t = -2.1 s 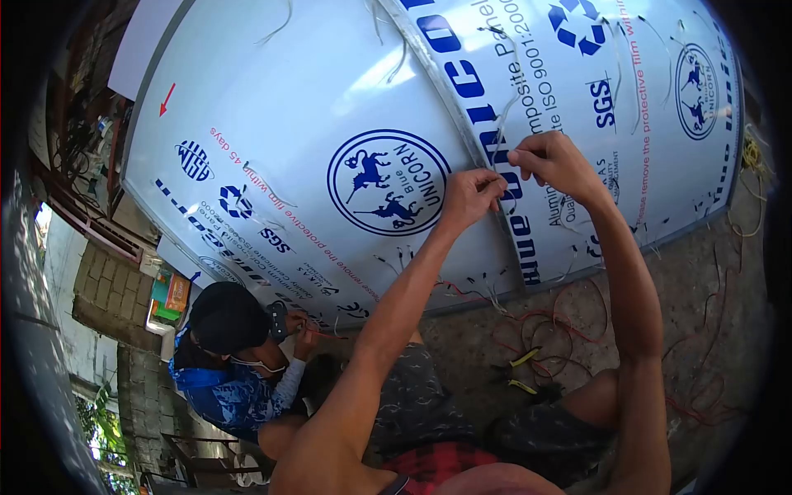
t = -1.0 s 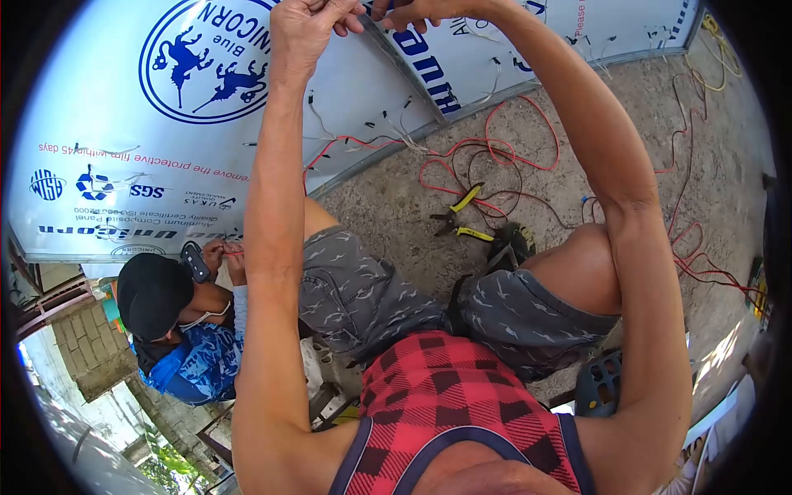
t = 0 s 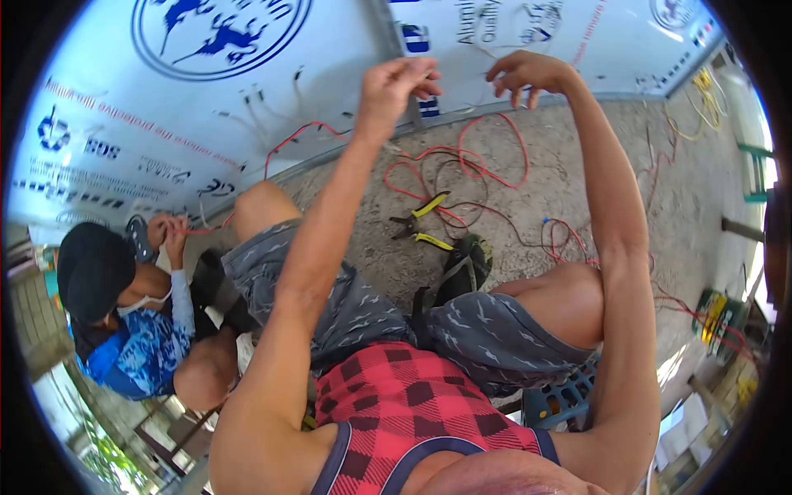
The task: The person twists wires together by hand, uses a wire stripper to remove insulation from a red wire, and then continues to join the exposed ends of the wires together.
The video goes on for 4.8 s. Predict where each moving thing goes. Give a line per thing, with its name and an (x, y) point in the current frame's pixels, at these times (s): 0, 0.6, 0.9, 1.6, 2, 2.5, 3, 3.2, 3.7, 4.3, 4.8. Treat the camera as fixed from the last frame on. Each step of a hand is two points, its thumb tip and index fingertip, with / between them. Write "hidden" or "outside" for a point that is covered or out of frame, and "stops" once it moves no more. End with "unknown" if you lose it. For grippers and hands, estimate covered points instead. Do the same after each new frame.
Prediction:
white wire bunch: (408, 52) (419, 72) (415, 78) (424, 95) (430, 90) (428, 74) (447, 88) (453, 93) (468, 106) (465, 81) (466, 73)
left hand: (423, 65)/(433, 66) (435, 82)/(435, 81) (423, 92)/(423, 84) (427, 98)/(424, 91) (429, 101)/(430, 92) (433, 93)/(435, 83) (441, 90)/(441, 87) (443, 87)/(441, 86) (460, 130)/(455, 127) (463, 91)/(463, 92) (458, 85)/(454, 89)
right hand: (501, 90)/(488, 79) (500, 73)/(492, 65) (481, 72)/(480, 66) (433, 108)/(434, 106) (440, 105)/(443, 106) (468, 81)/(468, 78) (458, 97)/(459, 96) (479, 86)/(481, 81) (473, 80)/(475, 82) (467, 98)/(468, 99) (469, 86)/(471, 85)

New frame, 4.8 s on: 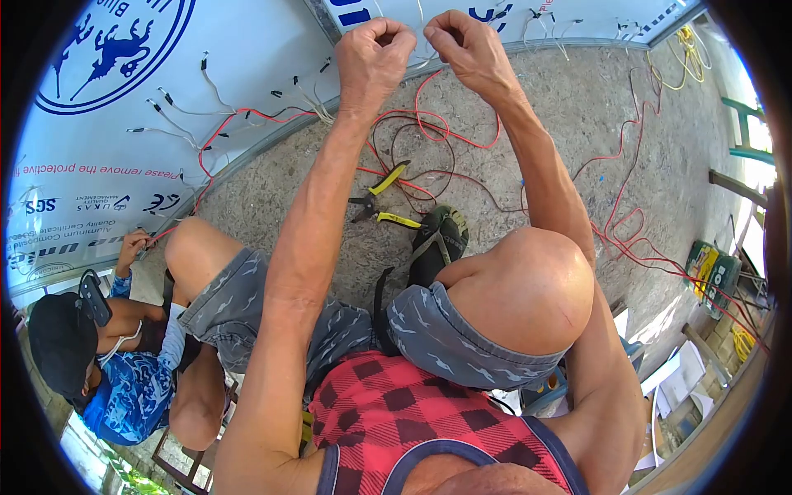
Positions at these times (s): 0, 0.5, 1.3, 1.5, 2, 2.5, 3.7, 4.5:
white wire bunch: (421, 17) (400, 18) (370, 20) (374, 20) (422, 16) (415, 16) (383, 15) (399, 7)
left hand: (411, 34)/(406, 39) (390, 14)/(378, 21) (359, 31)/(359, 27) (370, 27)/(368, 22) (402, 20)/(410, 17) (391, 18)/(399, 18) (403, 27)/(403, 20) (418, 14)/(418, 18)
right hand: (427, 34)/(430, 32) (428, 10)/(438, 4) (465, 6)/(469, 3) (464, 9)/(466, 8) (476, 21)/(475, 20) (463, 27)/(464, 28) (441, 21)/(438, 20) (438, 20)/(430, 9)

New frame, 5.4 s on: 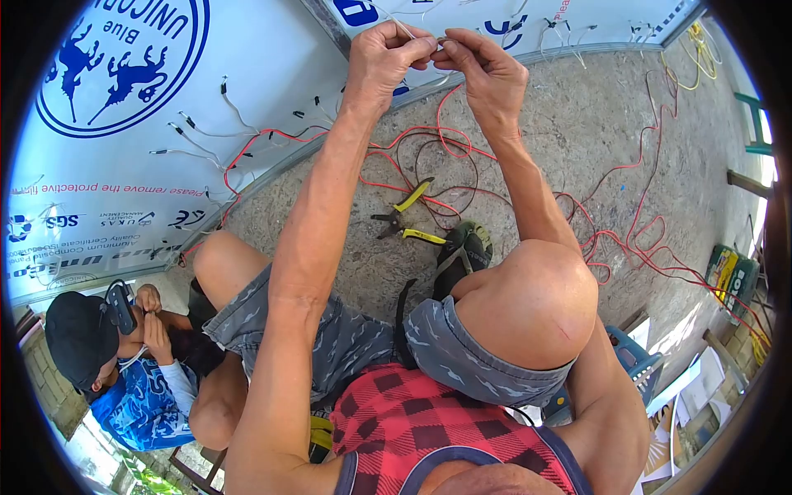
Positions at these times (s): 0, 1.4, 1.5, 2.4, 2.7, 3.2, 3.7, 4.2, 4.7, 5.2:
left hand: (431, 41)/(431, 40) (420, 42)/(424, 45) (420, 43)/(423, 47) (419, 51)/(421, 50) (413, 49)/(417, 52) (412, 50)/(416, 52) (420, 48)/(425, 49) stops
right hand: (452, 44)/(447, 33) (434, 56)/(438, 44) (433, 55)/(433, 46) (425, 65)/(430, 64) (423, 72)/(433, 48) (423, 62)/(437, 54) (435, 54)/(420, 61) (439, 61)/(432, 67) (435, 63)/(440, 60) (426, 72)/(444, 59)

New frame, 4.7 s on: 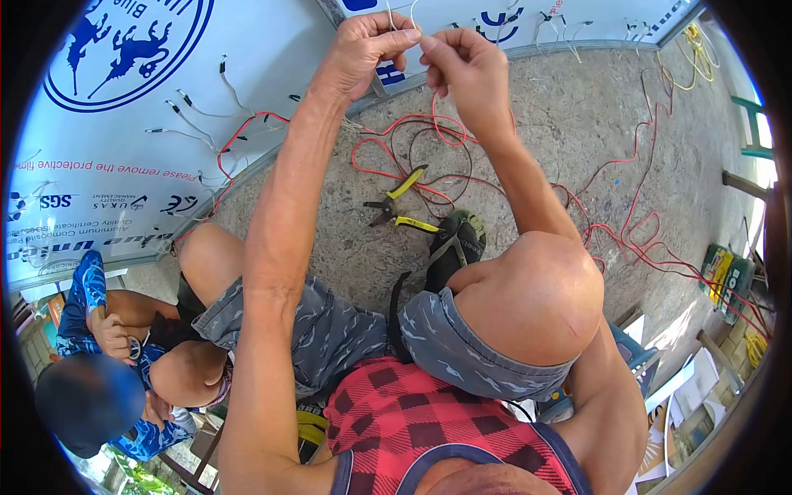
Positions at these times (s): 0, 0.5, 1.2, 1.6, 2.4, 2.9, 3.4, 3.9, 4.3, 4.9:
white wire bunch: (402, 20) (403, 19) (400, 31) (404, 29) (430, 14) (436, 11) (436, 9) (433, 3) (420, 0) (426, 1)
left hand: (414, 34)/(419, 36) (415, 33)/(420, 36) (404, 46)/(401, 39) (409, 51)/(406, 49) (438, 27)/(437, 23) (448, 23)/(447, 20) (450, 22)/(450, 16) (449, 17)/(451, 12) (440, 15)/(442, 14) (441, 21)/(439, 19)
right hand: (433, 43)/(438, 42) (424, 53)/(442, 40) (425, 51)/(430, 54) (410, 28)/(405, 13) (452, 35)/(444, 28) (456, 35)/(455, 25) (466, 27)/(456, 23) (464, 18)/(459, 18) (454, 18)/(453, 17) (451, 25)/(438, 31)

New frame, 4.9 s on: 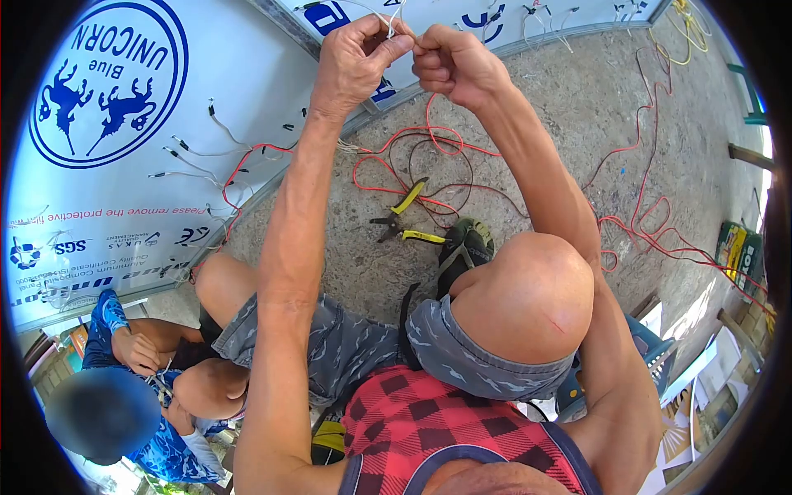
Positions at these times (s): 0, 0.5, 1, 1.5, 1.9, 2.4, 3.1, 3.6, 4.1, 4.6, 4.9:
left hand: (409, 41)/(407, 39) (399, 39)/(400, 44) (403, 42)/(405, 45) (404, 48)/(407, 48) (399, 43)/(403, 48) (399, 43)/(405, 48) (402, 52)/(405, 52) (407, 53)/(412, 53) stops
right hand: (420, 43)/(409, 50) (413, 56)/(414, 36) (413, 54)/(412, 53) (411, 61)/(417, 52) (412, 66)/(420, 43) (404, 65)/(422, 53) (407, 77)/(425, 54) (415, 74)/(434, 55) (415, 71)/(428, 52) (427, 59)/(416, 70) (418, 69)/(430, 62)

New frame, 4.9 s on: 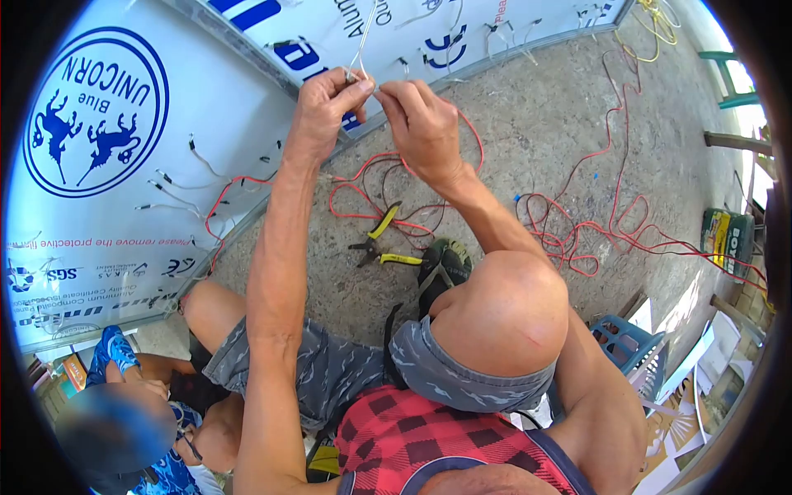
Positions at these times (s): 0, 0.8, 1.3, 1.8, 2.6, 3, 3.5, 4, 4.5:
white wire bunch: (359, 64) outside stops
thin white wire: (429, 12) (416, 20) (468, 13) (451, 31) (475, 21) (465, 19) (478, 21) (476, 19) (463, 15)
left hand: (369, 83)/(373, 87) (400, 75)/(397, 69) (445, 48)/(439, 48) (434, 47)/(430, 47) (410, 28)/(407, 26) (450, 89)/(447, 89) (467, 42)/(462, 34) (464, 28)/(453, 25) (454, 19)/(443, 19)
right hand: (379, 100)/(389, 92) (419, 23)/(420, 22) (454, 37)/(448, 41) (445, 40)/(442, 41) (477, 30)/(475, 31) (458, 25)/(462, 22) (475, 45)/(468, 44) (470, 37)/(468, 34) (499, 11)/(506, 14)

